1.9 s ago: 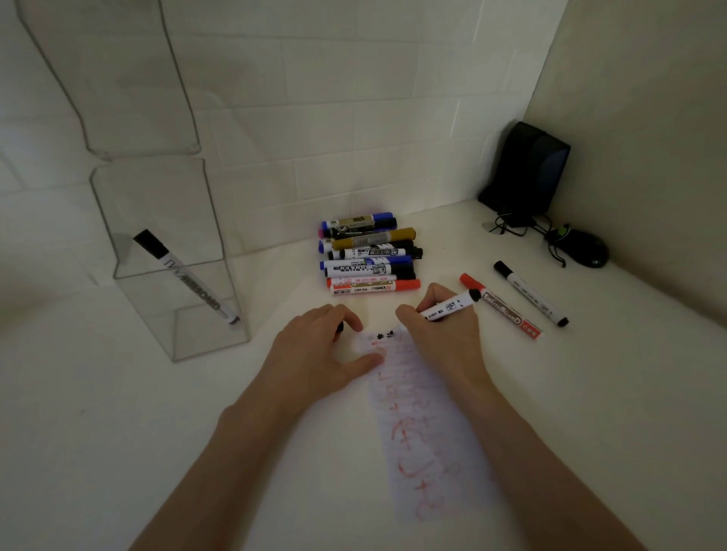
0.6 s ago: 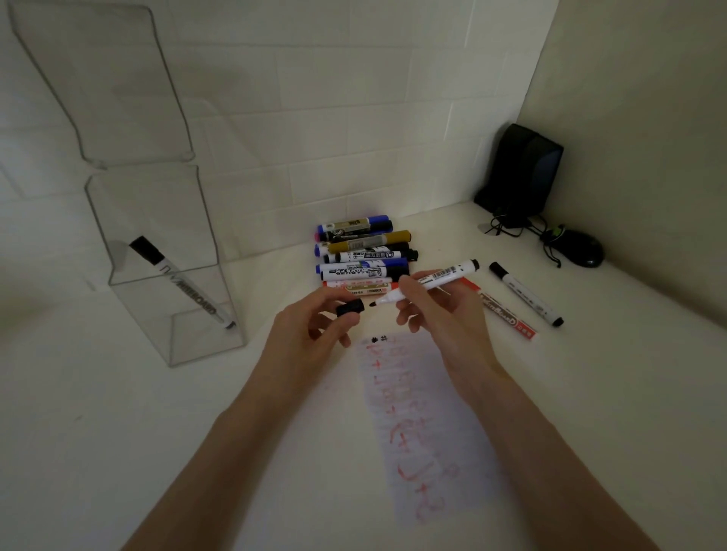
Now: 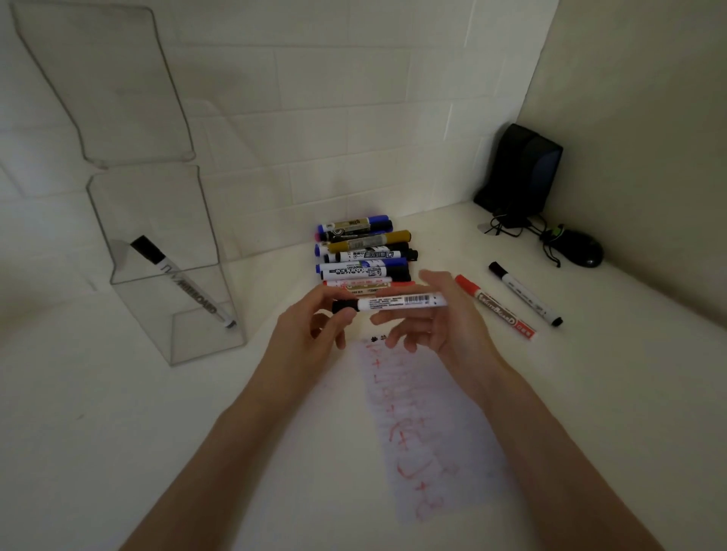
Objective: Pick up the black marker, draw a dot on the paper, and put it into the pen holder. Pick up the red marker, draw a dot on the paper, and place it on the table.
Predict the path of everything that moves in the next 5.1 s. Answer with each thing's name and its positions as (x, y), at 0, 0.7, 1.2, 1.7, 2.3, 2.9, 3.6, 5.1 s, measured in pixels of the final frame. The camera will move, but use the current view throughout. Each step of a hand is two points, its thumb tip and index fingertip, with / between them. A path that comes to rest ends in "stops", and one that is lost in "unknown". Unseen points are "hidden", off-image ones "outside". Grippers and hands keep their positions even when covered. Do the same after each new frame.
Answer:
white marker with black cap: (390, 302) (402, 314) (394, 310) (287, 241) (151, 297) (154, 301) stops
red marker: (370, 289) (370, 289) (370, 289) (370, 289) (370, 289) (370, 289) (411, 282) (433, 293)
left hand: (350, 309)/(356, 299) (369, 318)/(366, 316) (364, 309)/(362, 300) (252, 201)/(218, 178) (151, 236)/(139, 240) (143, 244)/(168, 211) (380, 308)/(381, 309) (353, 331)/(345, 316)
right hand: (413, 277)/(382, 297) (411, 293)/(411, 314) (404, 286)/(397, 305) (427, 281)/(396, 312) (425, 282)/(395, 315) (394, 306)/(391, 278) (394, 282)/(388, 292) (403, 285)/(407, 288)

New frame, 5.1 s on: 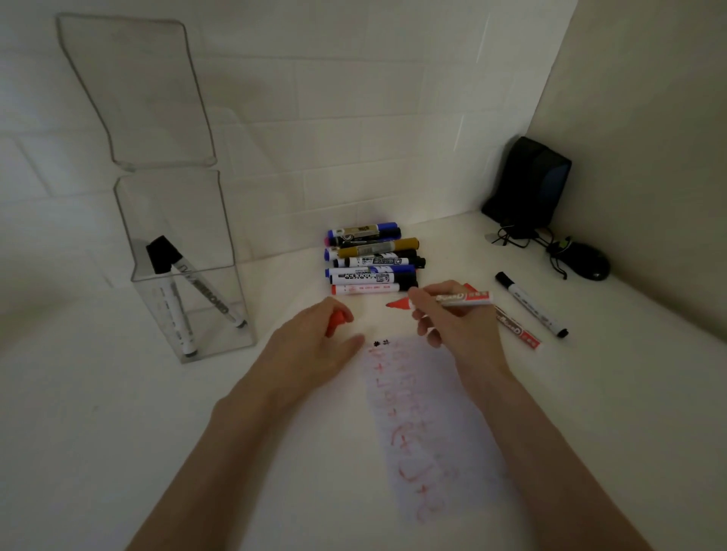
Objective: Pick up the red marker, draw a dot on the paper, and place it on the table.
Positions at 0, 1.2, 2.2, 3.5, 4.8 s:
red marker: (441, 301) (416, 319) (410, 321) (423, 306) (485, 300)
left hand: (361, 335)/(353, 320) (381, 362)/(358, 333) (381, 361)/(361, 337) (367, 323)/(369, 316) (348, 308)/(356, 293)
right hand: (411, 292)/(415, 295) (391, 319)/(404, 326) (385, 325)/(399, 332) (385, 295)/(396, 308) (491, 307)/(495, 304)

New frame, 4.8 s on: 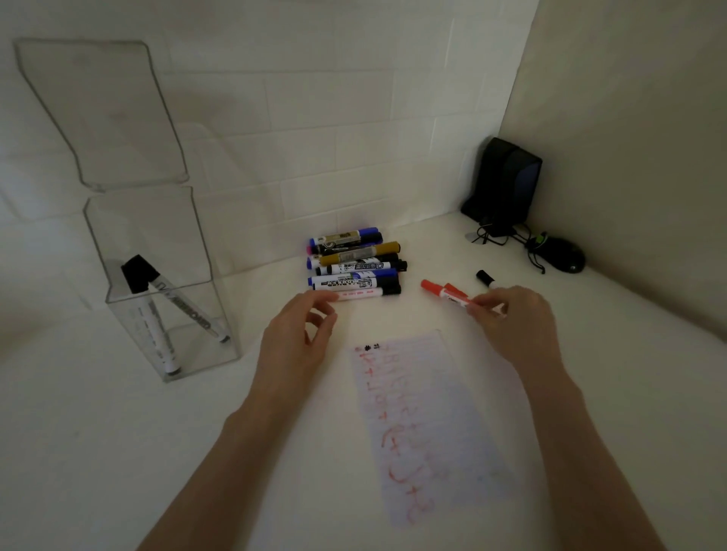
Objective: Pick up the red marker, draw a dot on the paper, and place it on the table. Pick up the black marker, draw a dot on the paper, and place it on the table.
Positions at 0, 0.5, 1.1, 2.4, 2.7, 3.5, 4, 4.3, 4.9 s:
red marker: (461, 300) (479, 304) (458, 340) stops
white marker with black cap: hidden hidden (358, 306) (469, 282) (429, 306) (399, 316) (399, 316) (399, 318) (410, 311)
pink marker with black cap: (358, 293) (358, 293) (363, 318) stops
left hand: (331, 316)/(338, 300) (311, 322)/(323, 299) (332, 321)/(329, 303) (322, 307)/(330, 321) (364, 353)/(348, 336) (373, 365)/(348, 343) (373, 365)/(348, 344) (373, 366)/(348, 344) (345, 340)/(345, 305)
right hand: (472, 305)/(476, 302) (488, 307)/(489, 298) (386, 317)/(382, 286) (460, 266)/(445, 278) (392, 297)/(402, 312) (374, 321)/(377, 322) (373, 320)/(377, 319) (373, 324)/(379, 326) (385, 306)/(394, 317)

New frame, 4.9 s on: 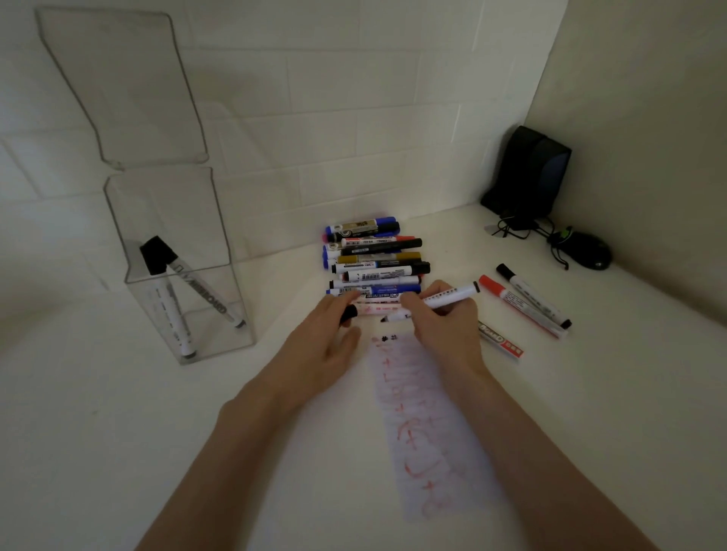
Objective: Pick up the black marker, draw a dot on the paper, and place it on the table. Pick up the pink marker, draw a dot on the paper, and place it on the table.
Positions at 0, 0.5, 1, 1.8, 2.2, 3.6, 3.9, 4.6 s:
white marker with black cap: (432, 302) (413, 300) (403, 308) (466, 275) (496, 300) (506, 305) stops
pink marker with black cap: (381, 308) (381, 308) (381, 308) (381, 308) (381, 308) (428, 293) (426, 295) (493, 270)
left hand: (362, 330)/(362, 294) (365, 316)/(366, 306) (357, 309)/(369, 304) (343, 307)/(346, 288) (349, 315)/(348, 308) (374, 314)/(375, 345) (383, 317)/(379, 349) (368, 318)/(363, 348)
right hand: (404, 297)/(412, 308) (385, 288)/(394, 297) (436, 293)/(429, 312) (479, 274)/(475, 272) (512, 309)/(520, 298) (400, 282)/(392, 304) (407, 278)/(396, 304) (480, 254)/(460, 272)

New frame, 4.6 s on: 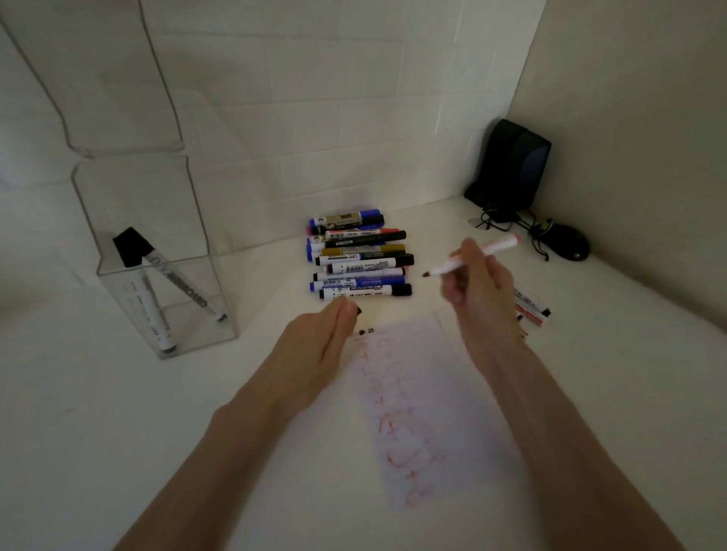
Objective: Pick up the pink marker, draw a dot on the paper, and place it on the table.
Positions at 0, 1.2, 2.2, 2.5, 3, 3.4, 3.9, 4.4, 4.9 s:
pink marker with black cap: (470, 257) (393, 300) (399, 298) (394, 301) (435, 299) (435, 299) (450, 288) (414, 284) (391, 293)
left hand: (351, 309)/(346, 338) (366, 345)/(342, 319) (365, 347)/(347, 323) (363, 348)/(348, 328) (360, 351)/(349, 330) (361, 351)/(349, 330) (358, 337)/(354, 317) (349, 306)/(349, 303) (346, 307)/(349, 304)
right hand: (462, 244)/(442, 262) (361, 308)/(373, 311) (368, 300)/(379, 304) (364, 308)/(378, 312) (404, 298)/(418, 307) (400, 303)/(415, 312) (416, 280)/(425, 291) (392, 270)/(386, 286) (373, 293)/(374, 292)

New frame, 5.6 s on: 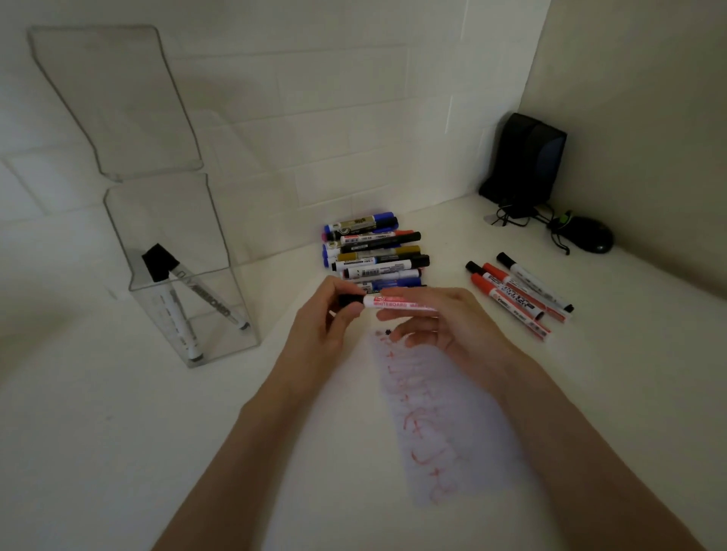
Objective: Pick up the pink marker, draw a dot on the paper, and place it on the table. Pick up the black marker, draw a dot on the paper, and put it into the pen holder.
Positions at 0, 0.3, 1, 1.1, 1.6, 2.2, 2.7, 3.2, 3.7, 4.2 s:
pink marker with black cap: (395, 303) (398, 320) (382, 331) (390, 321) (481, 294) (506, 318) stops
white marker with black cap: (375, 296) (375, 296) (375, 296) (375, 296) (375, 296) (427, 268) (454, 269) (443, 295) (416, 304) (422, 301)
left hand: (357, 305)/(363, 295) (327, 263)/(375, 286) (345, 272)/(388, 285) (335, 263)/(376, 271) (345, 301)/(347, 290) (387, 303)/(383, 276) (354, 298)/(362, 305) (392, 349)/(367, 319) (392, 348)/(373, 324) (390, 348)/(375, 320)
right hand: (400, 294)/(383, 294) (391, 301)/(387, 306) (368, 309)/(366, 320) (389, 299)/(381, 310) (486, 301)/(492, 279) (407, 269)/(405, 274) (439, 257)/(432, 269) (413, 298)/(428, 301) (387, 310)/(402, 316) (395, 302)/(409, 306)

